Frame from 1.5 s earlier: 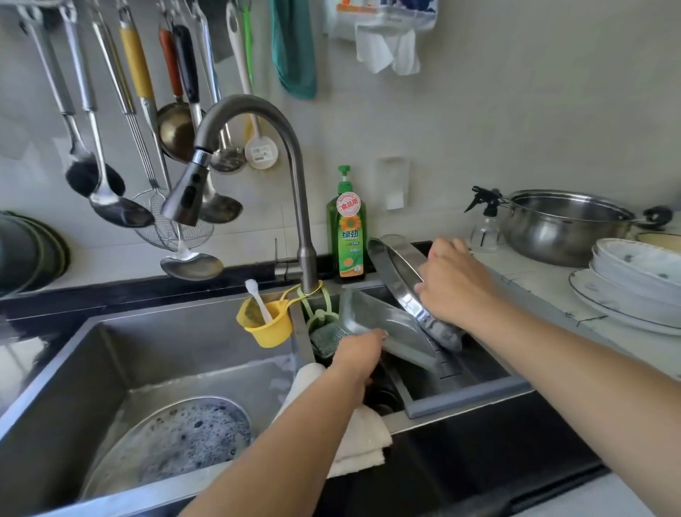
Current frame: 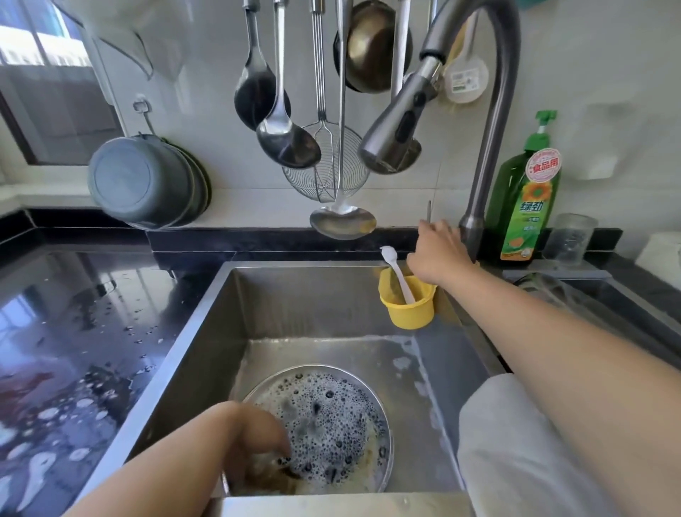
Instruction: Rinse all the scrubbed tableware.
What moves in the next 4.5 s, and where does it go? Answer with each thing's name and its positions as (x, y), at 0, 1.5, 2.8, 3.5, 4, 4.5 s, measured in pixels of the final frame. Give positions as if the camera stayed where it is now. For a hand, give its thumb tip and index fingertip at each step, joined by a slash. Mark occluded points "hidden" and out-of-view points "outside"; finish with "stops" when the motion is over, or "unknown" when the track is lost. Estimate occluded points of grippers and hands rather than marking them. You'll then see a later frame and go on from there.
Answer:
black perforated strainer disc: hidden (300, 370) (316, 361) (327, 386) (333, 388) (334, 365)
pull-out faucet spray head: (396, 123) (381, 208) (353, 242) (375, 246) (359, 245) (348, 242)
left hand: (283, 453)/(273, 449) (263, 342)/(266, 347) (278, 359)/(298, 343) (309, 352)/(309, 357) (299, 371)/(315, 362) (288, 373)/(306, 346)
right hand: (413, 254)/(424, 221) (369, 186)/(374, 190) (344, 223)/(352, 218) (361, 227)/(372, 221) (346, 224)/(356, 216) (338, 222)/(347, 210)

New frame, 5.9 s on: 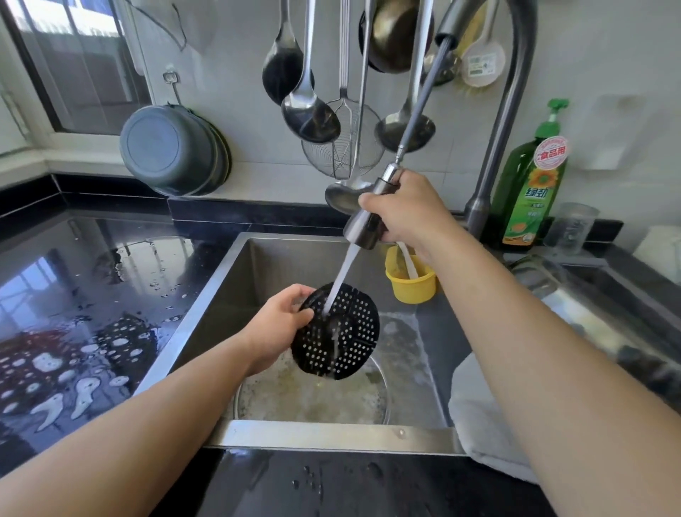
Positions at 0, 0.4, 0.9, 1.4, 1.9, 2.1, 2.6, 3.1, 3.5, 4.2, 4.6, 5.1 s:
shallow stainless steel plate: (591, 320) (591, 320) (591, 320) (614, 316) (660, 289) outside (673, 313) outside outside outside stops
black perforated strainer disc: (335, 330) (322, 319) (357, 308) (392, 302) (509, 245) (581, 304) (601, 346) hidden hidden hidden hidden hidden
deep round stainless steel pan: (312, 394) (312, 394) (312, 394) (312, 394) (312, 394) (312, 394) (312, 394) (312, 394) (312, 394) (317, 381) (316, 381) (319, 359)
pull-out faucet spray head: (371, 213) (423, 201) (419, 119) stops
left hand: (309, 314)/(322, 304) (332, 286)/(337, 276) (342, 276)/(346, 269) (376, 250)/(380, 250) (473, 223)/(471, 228) (533, 279)/(537, 276) (562, 311)/(571, 318) (630, 352)/(614, 359) (502, 316)/(515, 322) (262, 359)/(252, 358) (241, 386)/(230, 401) (278, 318)/(271, 325)
right hand: (357, 197)/(369, 189) (421, 213)/(430, 197) (542, 324)/(541, 289) (564, 359)/(577, 283) (642, 294)/(651, 251) (670, 289)/(680, 252) (648, 372)/(659, 295) (654, 384)/(655, 304) (631, 359)/(631, 317) (411, 321)/(402, 316) stops

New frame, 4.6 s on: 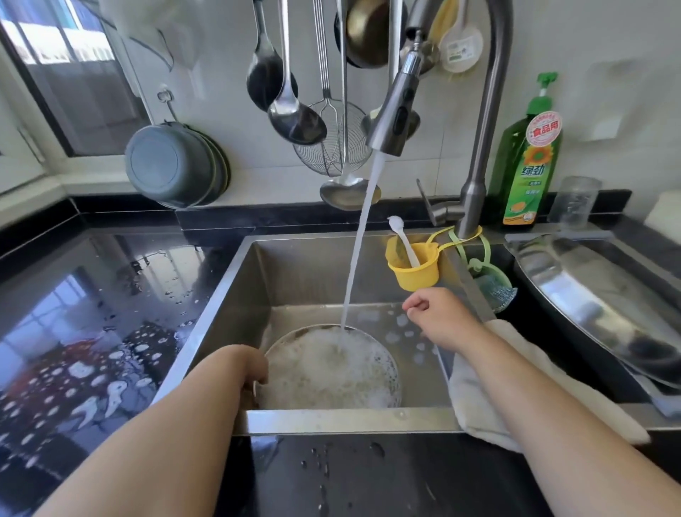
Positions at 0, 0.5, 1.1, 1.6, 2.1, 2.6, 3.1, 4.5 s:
deep round stainless steel pan: (328, 373) (327, 353) (312, 310) (326, 321) (347, 333) (338, 328) (333, 309) (336, 326)
pull-out faucet spray head: (395, 113) (395, 113) (395, 113) (384, 174) (354, 189) (351, 188) (402, 207) (411, 206)
left hand: (256, 383)/(247, 397) (284, 316)/(279, 324) (302, 236)/(302, 246) (283, 275)/(309, 262) (315, 278)/(316, 284) (310, 268)/(317, 271) (285, 256)/(291, 253) (300, 254)/(302, 263)
right hand: (412, 307)/(403, 310) (411, 310)/(402, 311) (408, 74)/(425, 83) (385, 133)/(389, 136) (360, 146)/(370, 143) (357, 148)/(367, 140) (397, 168)/(404, 163) (412, 178)/(421, 163)

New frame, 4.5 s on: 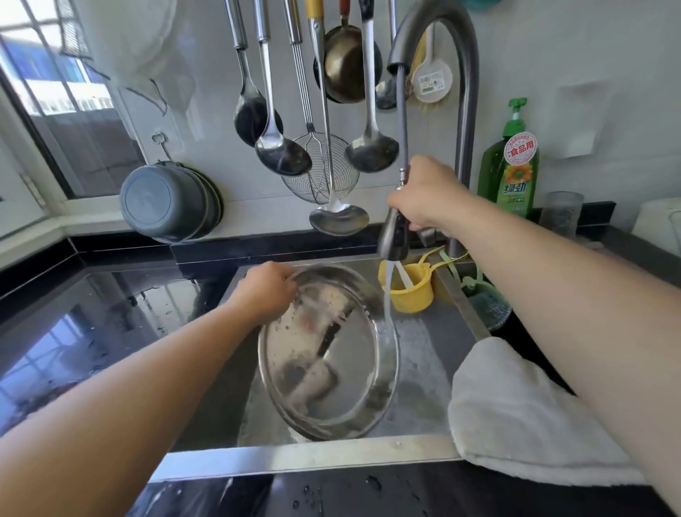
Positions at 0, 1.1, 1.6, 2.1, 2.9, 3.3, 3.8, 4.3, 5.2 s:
deep round stainless steel pan: (329, 352) (334, 348) (337, 362) (327, 351) (324, 320) (329, 325) (335, 330) (340, 344) (311, 310)
pull-out faucet spray head: (396, 228) (356, 233) (342, 221) (382, 220) (335, 224) (354, 229) (352, 230) (338, 214) (399, 234)
left hand: (291, 281)/(294, 289) (280, 351)/(292, 314) (284, 336)/(300, 307) (278, 323)/(292, 296) (274, 333)/(274, 302) (276, 326)/(276, 304) (291, 328)/(292, 293) (295, 341)/(298, 295) (277, 280)/(297, 252)
right hand: (395, 201)/(403, 186) (365, 199)/(364, 186) (349, 192)/(355, 180) (380, 195)/(391, 179) (347, 193)/(350, 183) (360, 197)/(361, 186) (361, 198)/(361, 187) (345, 186)/(359, 174) (394, 200)/(403, 187)

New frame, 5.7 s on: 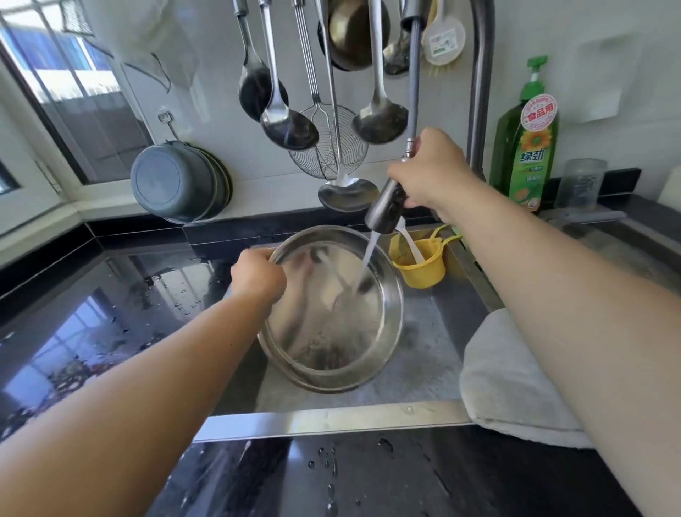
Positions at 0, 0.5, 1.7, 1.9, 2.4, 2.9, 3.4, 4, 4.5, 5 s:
deep round stainless steel pan: (329, 308) (345, 315) (345, 323) (344, 325) (344, 325) (361, 329) (359, 333) (352, 328) (349, 318) (317, 307)
pull-out faucet spray head: (389, 200) (359, 205) (366, 198) (369, 198) (363, 203) (360, 206) (360, 202) (389, 209) (394, 196) (397, 108)
left hand: (265, 279)/(288, 271) (279, 306)/(291, 296) (308, 274)/(327, 234) (308, 285)/(323, 234) (317, 270)/(336, 239) (342, 261)/(357, 236) (336, 282)/(367, 259) (324, 262)/(344, 232) (313, 257)/(339, 231) (296, 237)/(295, 243)
right hand: (392, 168)/(404, 156) (368, 168)/(373, 156) (370, 166)/(379, 153) (369, 164)/(383, 151) (368, 168)/(375, 158) (367, 169)/(367, 160) (365, 171)/(372, 157) (386, 173)/(393, 164) (388, 162)/(399, 150) (450, 216)/(432, 205)

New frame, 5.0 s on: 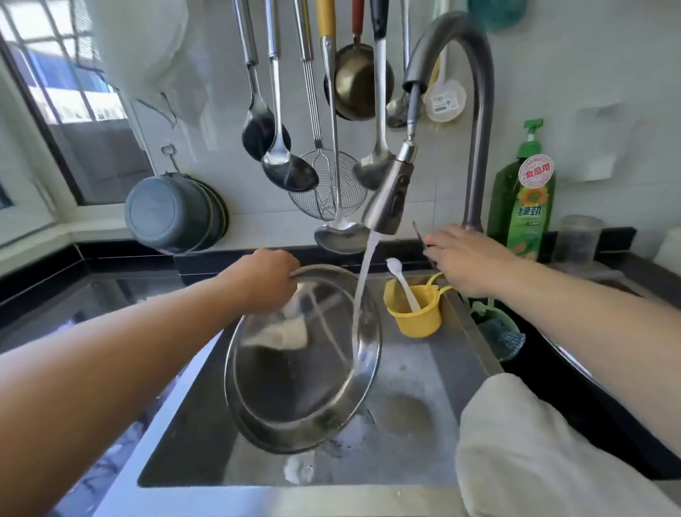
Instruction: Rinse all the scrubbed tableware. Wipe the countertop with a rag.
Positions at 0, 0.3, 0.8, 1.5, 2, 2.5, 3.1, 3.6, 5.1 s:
deep round stainless steel pan: (303, 358) (297, 364) (288, 361) (284, 319) (340, 322) outside outside outside (679, 382)
white cloth rag: (543, 458) (543, 458) (543, 458) (543, 458) (543, 458) (543, 458) (543, 458) (543, 458) outside
left hand: (287, 281)/(285, 288) (271, 296)/(267, 310) (271, 294)/(270, 298) (275, 283)/(309, 244) (294, 325)/(333, 276) (570, 210)/(657, 144) (567, 288)/(583, 304) (570, 334)/(604, 364) outside/(281, 516)
right hand: (447, 267)/(428, 253) (450, 259)/(456, 248) (419, 255)/(434, 245) (439, 275)/(429, 259) (463, 267)/(458, 244) outside outside outside (519, 458)/(498, 463)

